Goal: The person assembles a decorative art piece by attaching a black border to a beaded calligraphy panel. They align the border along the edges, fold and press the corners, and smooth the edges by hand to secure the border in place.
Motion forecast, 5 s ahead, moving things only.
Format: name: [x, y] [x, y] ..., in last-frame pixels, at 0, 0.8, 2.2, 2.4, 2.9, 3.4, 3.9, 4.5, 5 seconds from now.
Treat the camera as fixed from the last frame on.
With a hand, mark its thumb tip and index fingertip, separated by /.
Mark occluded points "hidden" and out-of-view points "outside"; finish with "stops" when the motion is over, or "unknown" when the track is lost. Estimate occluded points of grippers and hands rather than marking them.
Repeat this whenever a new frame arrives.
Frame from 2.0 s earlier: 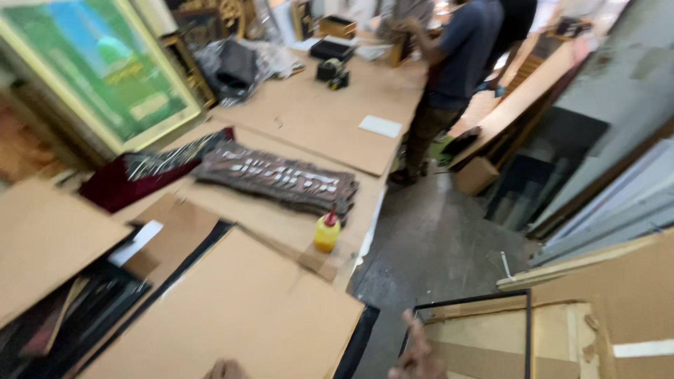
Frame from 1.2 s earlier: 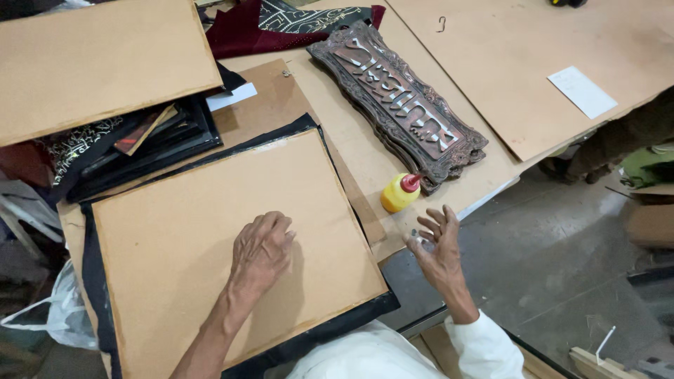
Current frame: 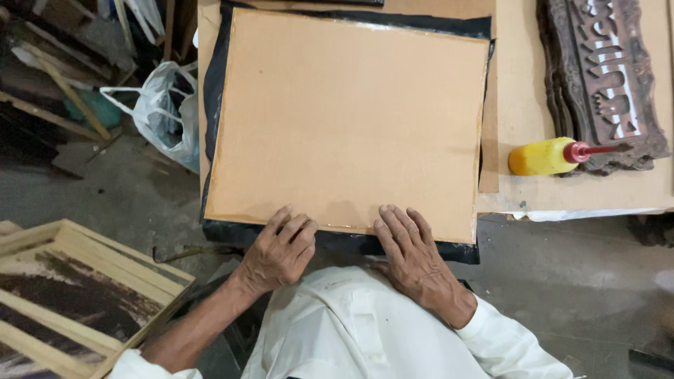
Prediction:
beaded calligraphy panel with black fabric border and board backing: [350, 126] outside outside outside outside outside outside outside outside
left hand: [307, 251]/[307, 237] outside outside outside outside outside outside outside outside
right hand: [374, 265]/[378, 220] outside outside outside outside outside outside outside outside

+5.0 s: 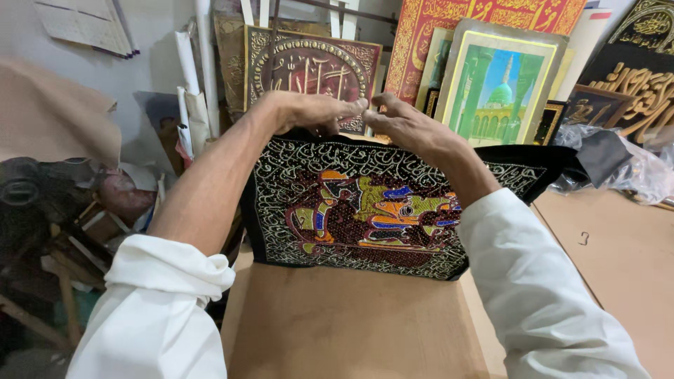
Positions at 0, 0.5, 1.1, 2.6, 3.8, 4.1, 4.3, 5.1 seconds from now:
left hand: [359, 109]/[346, 127] [345, 134]/[337, 135] [330, 111]/[315, 123] [310, 106]/[309, 111] [304, 131]/[290, 127] [303, 127]/[297, 114] [288, 105]/[277, 116] [324, 145]/[309, 136]
right hand: [369, 125]/[372, 115] [361, 133]/[366, 130] [364, 142]/[366, 132] [343, 133]/[346, 123] [319, 119]/[324, 99] [317, 136]/[314, 118] [318, 136]/[316, 120] [336, 118]/[337, 98]

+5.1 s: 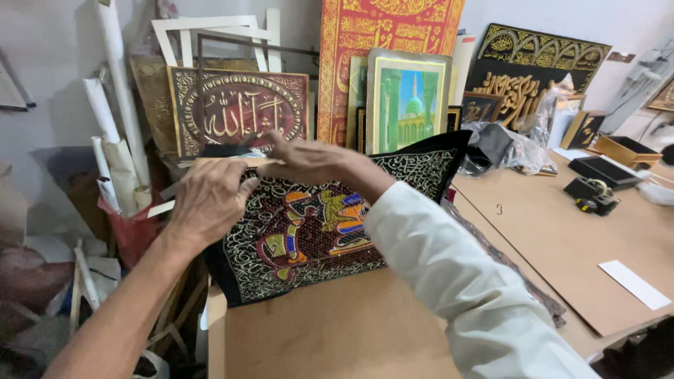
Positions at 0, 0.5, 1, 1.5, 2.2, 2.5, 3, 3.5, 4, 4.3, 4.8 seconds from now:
beaded calligraphy panel with black fabric border and board backing: [326, 223] [316, 235] [308, 231] [303, 227] [305, 226] [303, 228] [301, 225] [297, 224] [302, 224] [299, 225] [292, 232]
left hand: [260, 179]/[244, 172] [350, 151]/[323, 177] [348, 163]/[337, 169] [340, 163]/[337, 164] [377, 161]/[370, 167] [367, 154]/[355, 163] [376, 158]/[364, 155] [381, 152]/[363, 160] [388, 149]/[377, 156] [386, 150]/[367, 160] [405, 173]/[399, 166]
right hand: [267, 152]/[265, 135] [364, 164]/[360, 160] [360, 162]/[353, 153] [358, 156]/[363, 148] [383, 158]/[373, 152] [380, 151]/[376, 149] [373, 164]/[372, 161] [393, 146]/[393, 151] [398, 157]/[391, 143] [394, 155]/[395, 149] [392, 160]/[394, 161]

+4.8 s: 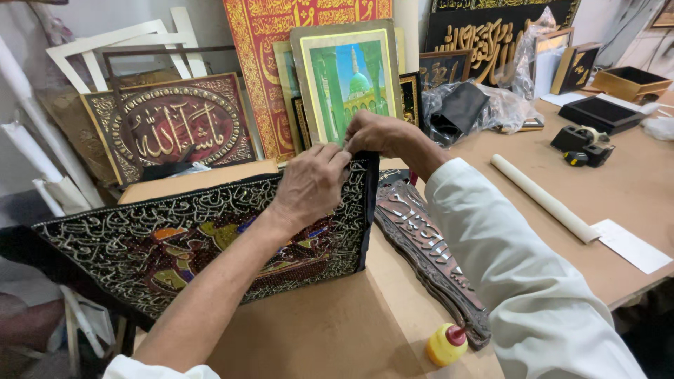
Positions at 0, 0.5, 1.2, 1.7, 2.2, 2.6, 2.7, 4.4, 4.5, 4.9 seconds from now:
beaded calligraphy panel with black fabric border and board backing: [234, 247] [264, 237] [247, 239] [241, 236] [243, 238] [242, 237] [238, 239] [232, 190] [236, 199] [253, 240]
left hand: [344, 166]/[337, 158] [340, 156]/[329, 156] [344, 150]/[340, 149] [354, 143]/[341, 150] [358, 148]/[347, 158] [340, 140]/[332, 147] [333, 120]/[331, 127] [218, 117]/[184, 107] unknown
right hand: [343, 149]/[346, 149] [349, 170]/[356, 142] [360, 154]/[360, 133] [368, 139]/[370, 131] [383, 141]/[384, 120] [357, 158]/[359, 133] [357, 156]/[359, 133] [375, 209]/[410, 190] [346, 217]/[376, 193] [282, 177]/[293, 131]

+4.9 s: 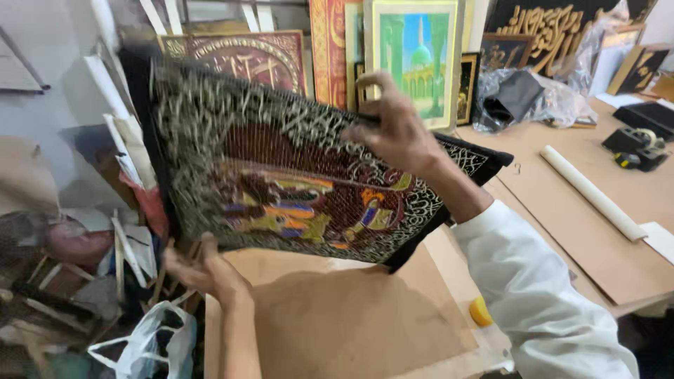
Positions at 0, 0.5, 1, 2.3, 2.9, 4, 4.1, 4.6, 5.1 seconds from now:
beaded calligraphy panel with black fabric border and board backing: [311, 189] [314, 215] [314, 213] [311, 205] stops
left hand: [211, 225]/[179, 222] [323, 115]/[302, 150] [327, 142]/[317, 149] [368, 101]/[357, 128] [365, 122]/[352, 130] [386, 108]/[371, 131] [396, 117]/[379, 135] [401, 119]/[384, 128] [391, 132]/[375, 136]
right hand: [351, 130]/[366, 87] [331, 131]/[335, 125] [344, 139]/[342, 127] [407, 125]/[405, 119] [371, 125]/[368, 114] [412, 119]/[408, 118] [412, 124]/[405, 114] [410, 114]/[411, 103] [406, 132]/[415, 105]

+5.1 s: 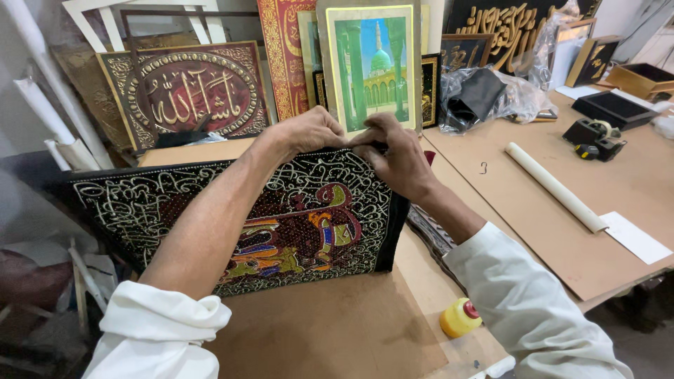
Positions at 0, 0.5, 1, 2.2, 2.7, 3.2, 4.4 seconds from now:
left hand: [349, 148]/[333, 153] [327, 135]/[320, 144] [345, 147]/[322, 165] [390, 136]/[373, 146] [388, 137]/[371, 149] [384, 148]/[375, 154] [201, 148]/[188, 161]
right hand: [361, 150]/[367, 123] [355, 146]/[357, 136] [394, 120]/[394, 136] [399, 135]/[398, 139] [395, 133]/[397, 141] [402, 142]/[415, 89] [372, 154]/[365, 130]

